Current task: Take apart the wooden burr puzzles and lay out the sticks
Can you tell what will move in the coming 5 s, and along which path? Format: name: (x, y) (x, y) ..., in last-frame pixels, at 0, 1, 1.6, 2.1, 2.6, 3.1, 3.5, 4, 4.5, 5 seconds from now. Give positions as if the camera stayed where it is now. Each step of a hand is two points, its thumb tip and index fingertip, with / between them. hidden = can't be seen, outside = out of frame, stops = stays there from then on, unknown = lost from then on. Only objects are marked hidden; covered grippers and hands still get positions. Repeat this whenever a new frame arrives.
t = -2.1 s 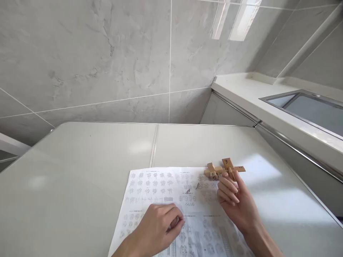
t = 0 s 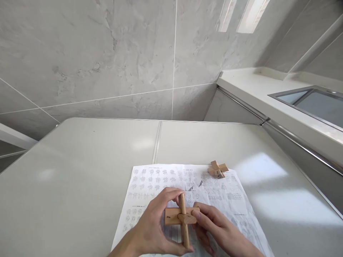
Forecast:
flat slotted wooden stick marked 1: (180, 216) (183, 222) (181, 219) (171, 198) (173, 203) (184, 225) (186, 226) (199, 234) (210, 219) (198, 185)
flat slotted wooden stick marked 2: (184, 220) (175, 208) (178, 201) (173, 198) (176, 200) (186, 204) (187, 203) (187, 207) (180, 201) (182, 208)
flat wooden stick with open notch: (186, 218) (184, 210) (186, 204) (192, 195) (183, 195) stops
left hand: (194, 256)/(186, 194) (196, 255)/(185, 198) (192, 248)/(183, 195) (159, 206)/(183, 193) (171, 217)/(183, 190) outside/(191, 204) outside/(189, 200) (188, 213)/(198, 212) (185, 206)/(194, 207) (184, 209)/(185, 215)
right hand: (193, 208)/(197, 230) (195, 208)/(192, 209) (196, 209)/(188, 203) (195, 200)/(192, 192) (198, 206)/(194, 191) (192, 217)/(181, 209) (192, 211)/(183, 206) (190, 217)/(184, 215) (193, 217)/(189, 210) (204, 192)/(195, 180)

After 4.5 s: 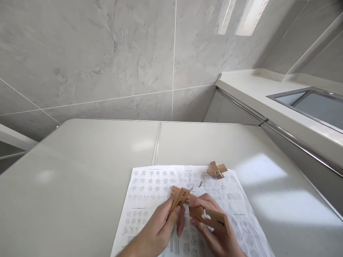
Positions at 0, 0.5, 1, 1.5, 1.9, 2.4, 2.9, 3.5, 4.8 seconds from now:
flat slotted wooden stick marked 1: (209, 218) (198, 185) (189, 189) (186, 199) (148, 171) (136, 174) (138, 171) stops
flat slotted wooden stick marked 2: (180, 201) (181, 208) (185, 220) (182, 224) (156, 187) (150, 187) (143, 188) hidden (144, 186)
flat wooden stick with open notch: (182, 195) (182, 195) (182, 195) (182, 210) (151, 180) (143, 183) (136, 185) hidden (138, 180)
square wooden stick with narrow neck: (218, 170) (218, 170) (218, 170) (218, 170) (218, 170) (218, 170) (218, 170) (218, 170) (210, 170)
square notched wooden stick: (215, 168) (215, 168) (215, 168) (215, 168) (215, 168) (215, 168) (215, 168) (215, 168) (207, 170)
left hand: (184, 205)/(194, 207) (183, 209)/(184, 215) (184, 221)/(184, 219) (192, 237)/(189, 198) (159, 184)/(150, 168) (164, 190)/(159, 173) (169, 191)/(166, 175) (161, 187)/(163, 173) (181, 216)/(187, 217)
right hand: (192, 217)/(189, 210) (203, 192)/(194, 180) (200, 194)/(191, 185) (196, 201)/(187, 190) (198, 200)/(190, 188) (198, 200)/(189, 190) (196, 197)/(189, 189) (200, 194)/(194, 189) (215, 178)/(211, 177)

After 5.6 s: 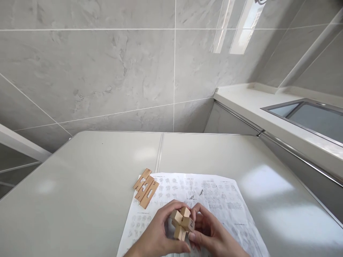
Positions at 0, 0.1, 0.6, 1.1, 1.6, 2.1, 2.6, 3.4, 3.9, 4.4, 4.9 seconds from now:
square wooden stick with narrow neck: (186, 223) (186, 225) (187, 230) (186, 225) (183, 216) (184, 213) (188, 211) hidden hidden (185, 209) (185, 209)
square notched wooden stick: (178, 219) (177, 219) (178, 224) (180, 217) (176, 210) (171, 201) (174, 203) (184, 214) (190, 220) (193, 199) (190, 203)
square notched wooden stick: (182, 226) (182, 227) (182, 232) (185, 231) (180, 222) (171, 208) (174, 209) (184, 226) (182, 227) (176, 218) (175, 215)
left hand: outside/(191, 215) outside/(190, 216) outside/(190, 215) outside/(188, 217) (195, 243)/(185, 207) (178, 217)/(175, 198) (181, 220)/(179, 195) (198, 255)/(189, 206) (194, 256)/(189, 206) (188, 234)/(177, 205) (185, 230)/(178, 204)
right hand: (191, 235)/(194, 227) (191, 234)/(196, 227) (186, 231)/(200, 232) (188, 223)/(196, 227) (190, 222)/(184, 212) (191, 217)/(187, 213) (191, 215)/(190, 214) (191, 224)/(187, 219) (194, 227)/(184, 222) (199, 206)/(195, 201) (194, 209)/(193, 205)

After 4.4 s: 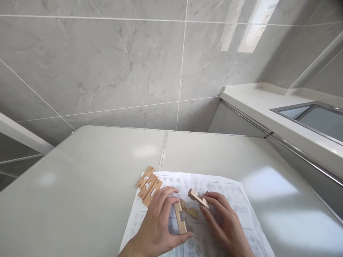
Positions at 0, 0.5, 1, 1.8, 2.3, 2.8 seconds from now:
square wooden stick with narrow neck: (189, 209) (189, 209) (187, 213) (187, 214) (186, 214) (183, 218)
square notched wooden stick: (198, 199) (195, 203) (194, 207) (192, 209) (192, 213) (189, 216)
left hand: (192, 235)/(181, 204) (189, 231)/(182, 203) (189, 228)/(185, 202) (184, 227)/(188, 202) (190, 234)/(188, 203) (190, 233)/(190, 204)
right hand: (204, 206)/(200, 202) (199, 210)/(197, 205) (196, 215)/(195, 209) (198, 215)/(193, 213) (197, 217)/(192, 217) (196, 221)/(189, 218)

